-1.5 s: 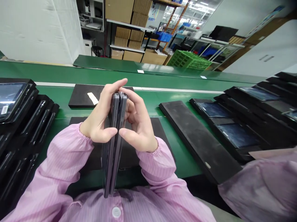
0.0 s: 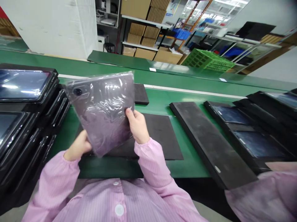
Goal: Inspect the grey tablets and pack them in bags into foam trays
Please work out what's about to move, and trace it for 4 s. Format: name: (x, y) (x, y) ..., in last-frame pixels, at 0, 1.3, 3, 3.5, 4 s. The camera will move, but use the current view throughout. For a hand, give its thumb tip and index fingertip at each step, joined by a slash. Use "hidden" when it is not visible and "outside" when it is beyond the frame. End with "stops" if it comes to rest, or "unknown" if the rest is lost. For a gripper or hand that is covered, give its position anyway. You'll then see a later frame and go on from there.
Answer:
grey tablet in clear film: (103, 112) (110, 116) (150, 130) stops
grey tablet in clear film: hidden hidden (109, 119) (111, 121) (114, 122)
left hand: (97, 134)/(101, 125) (106, 136)/(106, 129) (103, 136)/(100, 131) unknown
right hand: (124, 107)/(121, 114) (131, 116)/(131, 118) (141, 133)/(139, 128) (90, 156)/(87, 162) (102, 141)/(102, 144)

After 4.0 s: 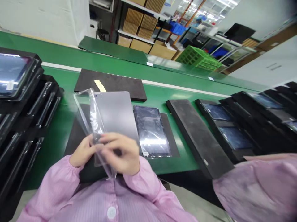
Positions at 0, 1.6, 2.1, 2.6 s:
grey tablet in clear film: (151, 131) (143, 128) (159, 129) (218, 143)
grey tablet in clear film: (115, 123) (102, 128) (137, 117) (199, 104)
thin black foam tray: (125, 133) (124, 129) (149, 124) (211, 122)
right hand: (105, 151)/(105, 154) (169, 135)/(170, 136) (202, 146)/(200, 140) (257, 175)/(256, 178)

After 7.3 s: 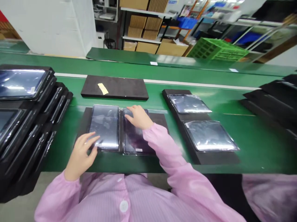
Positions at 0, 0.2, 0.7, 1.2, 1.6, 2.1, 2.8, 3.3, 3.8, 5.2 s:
left hand: (94, 146)/(98, 138) (94, 151)/(96, 141) (90, 144)/(91, 145) (84, 146)/(85, 147) (88, 153)/(93, 148) (87, 150)/(93, 147) (129, 152)/(131, 145) (128, 142)/(126, 142) (127, 151)/(130, 150) unknown
right hand: (126, 115)/(126, 109) (114, 109)/(116, 107) (124, 116)/(124, 109) (123, 121)/(121, 121) (104, 124)/(102, 113) (101, 149)/(100, 154) (153, 129)/(155, 124) (168, 135)/(165, 133) (145, 129)/(143, 123) (155, 144)/(156, 147)

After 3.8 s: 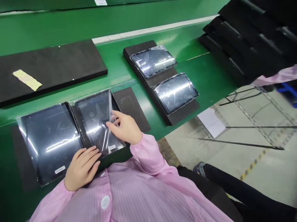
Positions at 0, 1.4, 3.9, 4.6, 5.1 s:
grey tablet in clear film: (51, 142) hidden (43, 137) (37, 158) (56, 123)
grey tablet in clear film: (98, 123) (106, 123) (27, 134) (22, 178) (54, 122)
right hand: (109, 122)/(107, 113) (126, 135)/(130, 131) (49, 162)/(61, 140) outside/(13, 177) (42, 129)/(49, 120)

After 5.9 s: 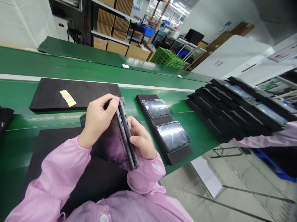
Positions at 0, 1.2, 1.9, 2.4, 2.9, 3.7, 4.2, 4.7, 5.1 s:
grey tablet in clear film: (118, 136) (117, 146) (112, 168) (93, 142) (94, 139) (96, 140) (94, 144) (95, 154) (90, 183)
grey tablet in clear film: (129, 133) (126, 146) (122, 167) (100, 139) (101, 137) (103, 138) (102, 142) (102, 152) (98, 181)
right hand: (127, 137)/(129, 131) (124, 151)/(128, 139) (106, 176)/(127, 158) (90, 186)/(106, 178) (101, 178)/(109, 171) (107, 164)/(110, 170) (104, 170)/(108, 174) (100, 172)/(105, 167) (75, 193)/(95, 147)

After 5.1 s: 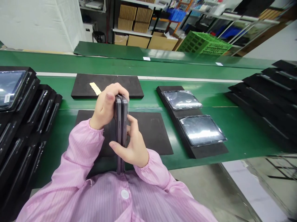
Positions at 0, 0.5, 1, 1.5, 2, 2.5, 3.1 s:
grey tablet in clear film: (119, 133) (119, 130) (109, 121) (112, 115) (123, 116) (128, 113) (125, 111)
grey tablet in clear film: (124, 133) (125, 130) (115, 120) (118, 114) (130, 115) (136, 112) (131, 111)
left hand: (108, 92)/(127, 104) (99, 89)/(106, 76) (87, 77)/(110, 96) (90, 75)/(108, 96) (107, 71)/(117, 94) unknown
right hand: (108, 141)/(120, 117) (114, 137)/(115, 113) (111, 149)/(117, 117) (125, 141)/(120, 109) (134, 136)/(127, 113) (140, 133)/(131, 110) (138, 142)/(129, 109)

